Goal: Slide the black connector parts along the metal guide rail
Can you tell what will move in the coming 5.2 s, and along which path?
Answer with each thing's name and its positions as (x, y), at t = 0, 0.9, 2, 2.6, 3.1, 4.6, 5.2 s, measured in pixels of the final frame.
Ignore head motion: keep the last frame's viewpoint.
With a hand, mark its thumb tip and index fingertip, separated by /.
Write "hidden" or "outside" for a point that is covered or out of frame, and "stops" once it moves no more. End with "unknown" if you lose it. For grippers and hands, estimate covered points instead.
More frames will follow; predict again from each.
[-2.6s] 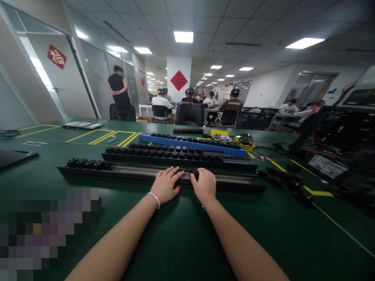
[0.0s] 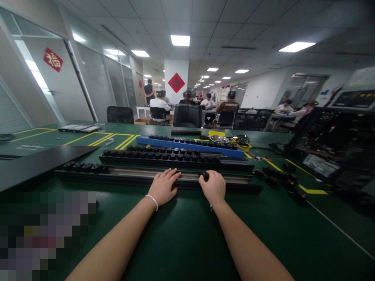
black connector part: (206, 176) (208, 176) (211, 177) (213, 176) (215, 177) (221, 177) (224, 177)
right hand: (203, 176)/(204, 175) (205, 176)/(208, 177) (207, 177)/(210, 176) (210, 177)/(213, 176) (212, 177)/(215, 177) (218, 177)/(220, 179) (221, 177)/(223, 179)

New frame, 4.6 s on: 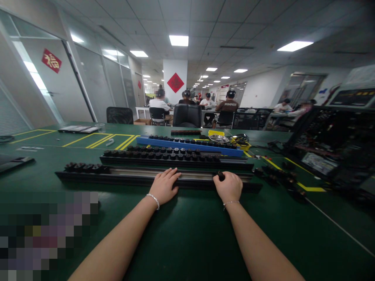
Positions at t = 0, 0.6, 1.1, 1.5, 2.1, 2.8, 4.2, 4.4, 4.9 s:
black connector part: (221, 176) (224, 176) (227, 176) (229, 177) (232, 176) (237, 177) (243, 178) (244, 177) (248, 177)
right hand: (219, 176)/(220, 178) (221, 176)/(223, 178) (224, 176)/(226, 177) (226, 176)/(228, 177) (229, 176)/(231, 177) (233, 176)/(235, 177) (239, 176)/(242, 176) (240, 177)/(243, 176) (243, 177)/(246, 176)

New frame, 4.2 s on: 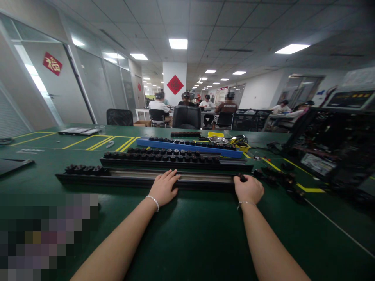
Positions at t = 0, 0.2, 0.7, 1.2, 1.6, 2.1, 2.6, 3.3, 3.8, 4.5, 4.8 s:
black connector part: (243, 179) (244, 179) (247, 179) (250, 179) (253, 180) (257, 180) (257, 180) (265, 181) (276, 185) stops
left hand: (176, 189)/(181, 176) (176, 189)/(181, 176) (176, 189)/(180, 176) (176, 189)/(180, 177) (176, 189)/(180, 177) (176, 189)/(180, 177) (175, 189)/(180, 177) (175, 189)/(180, 177) (175, 189)/(180, 178) (156, 171)/(156, 164) (124, 168)/(116, 163)
right hand: (239, 178)/(242, 177) (240, 178)/(243, 178) (242, 178)/(246, 178) (246, 179)/(249, 177) (248, 179)/(251, 177) (252, 178)/(255, 178) (251, 179)/(257, 178) (260, 180)/(265, 180) (268, 185)/(275, 185) stops

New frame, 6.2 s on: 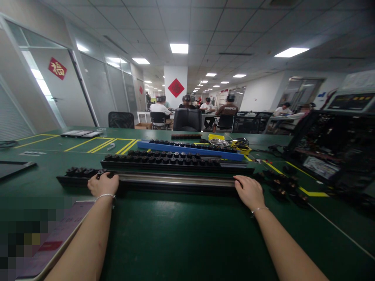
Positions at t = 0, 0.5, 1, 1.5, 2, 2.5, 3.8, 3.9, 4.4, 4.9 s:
black connector part: (110, 175) (112, 175) (114, 175) (115, 176) (116, 176) (118, 175) (119, 175) stops
left hand: (117, 175)/(109, 173) (119, 175)/(111, 173) (119, 175)/(113, 173) (120, 175)/(116, 173) (121, 176)/(118, 173) (122, 176)/(121, 172) (125, 173)/(115, 171) (125, 174)/(115, 171) (126, 174)/(116, 172) (127, 174)/(118, 172)
right hand: (237, 181)/(233, 178) (232, 185)/(233, 184) (229, 187)/(234, 190) stops

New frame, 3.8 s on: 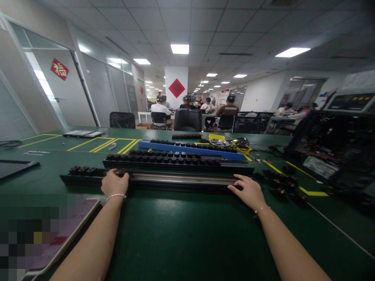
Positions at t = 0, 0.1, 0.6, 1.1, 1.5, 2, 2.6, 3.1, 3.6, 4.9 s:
black connector part: (121, 173) (121, 173) (121, 174) (123, 174) (125, 174) (127, 173) (130, 173) (131, 173) (134, 173) (139, 174)
left hand: (127, 172)/(117, 170) (127, 172)/(117, 170) (127, 173)/(118, 171) (129, 173)/(120, 171) (130, 173)/(121, 170) (132, 173)/(124, 170) (134, 173)/(126, 170) (136, 173)/(128, 170) (138, 174)/(131, 170) (143, 174)/(136, 171)

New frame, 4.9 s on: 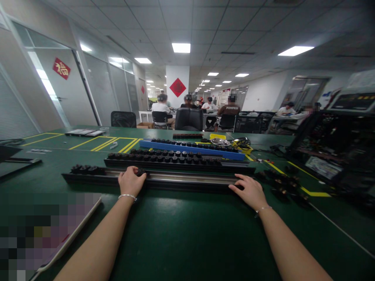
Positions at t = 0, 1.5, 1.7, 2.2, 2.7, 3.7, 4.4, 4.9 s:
black connector part: (140, 173) (145, 173) (147, 173) (150, 173) (151, 173) (157, 173) (160, 174) (165, 174)
left hand: (144, 173)/(138, 170) (150, 174)/(144, 170) (151, 174)/(145, 170) (154, 174)/(147, 171) (155, 174)/(148, 171) (159, 176)/(154, 173) (162, 177)/(158, 174) (164, 178)/(162, 176)

